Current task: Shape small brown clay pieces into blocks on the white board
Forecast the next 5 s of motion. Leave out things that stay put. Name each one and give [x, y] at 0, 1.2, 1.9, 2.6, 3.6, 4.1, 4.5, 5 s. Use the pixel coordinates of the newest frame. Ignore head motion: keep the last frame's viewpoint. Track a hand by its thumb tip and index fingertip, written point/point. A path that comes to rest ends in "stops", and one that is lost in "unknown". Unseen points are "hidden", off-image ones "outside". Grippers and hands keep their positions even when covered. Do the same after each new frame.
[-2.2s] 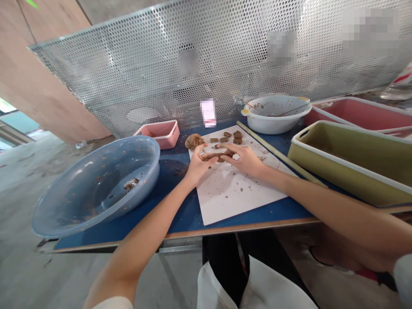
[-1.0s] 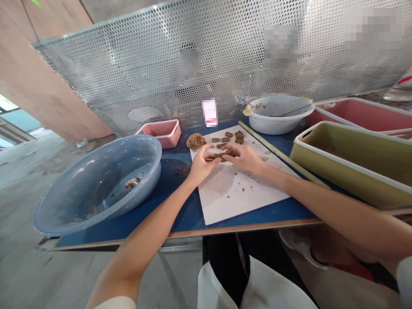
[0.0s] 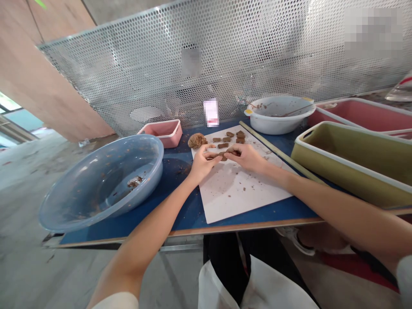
left hand: [225, 156]/[215, 148] [224, 156]/[213, 148] [224, 155]/[214, 147] [226, 158]/[216, 149] [225, 157]/[215, 149] [226, 158]/[215, 149] [221, 158]/[218, 151] [224, 155]/[223, 154]
right hand: [222, 153]/[228, 158] [222, 156]/[230, 161] [220, 157]/[232, 161] [222, 156]/[231, 161] [223, 156]/[233, 160] [223, 154]/[227, 159] [225, 156]/[230, 160] [224, 154]/[224, 151]

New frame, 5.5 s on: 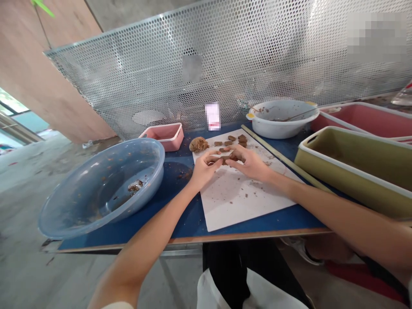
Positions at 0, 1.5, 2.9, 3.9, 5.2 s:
right hand: [225, 161]/[224, 153] [227, 158]/[225, 151] [226, 158]/[231, 163] [228, 162]/[229, 162] [227, 166]/[226, 164]

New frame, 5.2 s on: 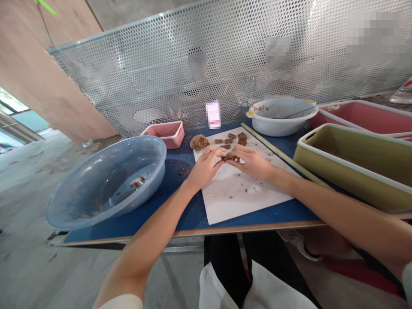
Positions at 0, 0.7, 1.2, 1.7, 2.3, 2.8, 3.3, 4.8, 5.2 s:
small rounded brown clay block: [226, 158] [227, 157] [227, 159] [228, 161] [228, 168] stops
left hand: [225, 161]/[225, 150] [226, 159]/[223, 148] [228, 157]/[223, 148] [228, 159]/[223, 152] [211, 154]/[215, 150] [210, 155]/[215, 150] [210, 160]/[211, 155] [194, 151]/[193, 135] [194, 151]/[193, 135]
right hand: [227, 162]/[226, 161] [229, 159]/[229, 159] [227, 157]/[229, 162] [225, 166]/[228, 160] [228, 173]/[226, 171] [227, 171]/[225, 168] [227, 167]/[226, 165] [204, 143]/[205, 142] [205, 146]/[207, 147]

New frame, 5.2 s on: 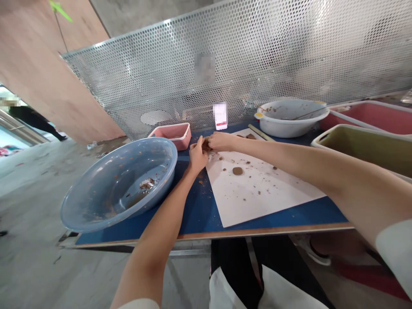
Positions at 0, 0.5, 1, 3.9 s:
left hand: [202, 152]/[201, 136] [202, 153]/[201, 136] [201, 152]/[201, 135] [213, 139]/[221, 135]
right hand: [213, 147]/[214, 148] [213, 147]/[215, 149] [214, 145]/[213, 144] [265, 138]/[263, 137]

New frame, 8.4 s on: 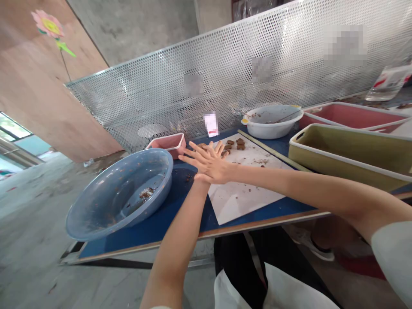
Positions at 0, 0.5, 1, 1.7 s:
right hand: [192, 177]/[180, 155] [194, 168]/[185, 148] [198, 158]/[191, 137] [207, 151]/[206, 153]

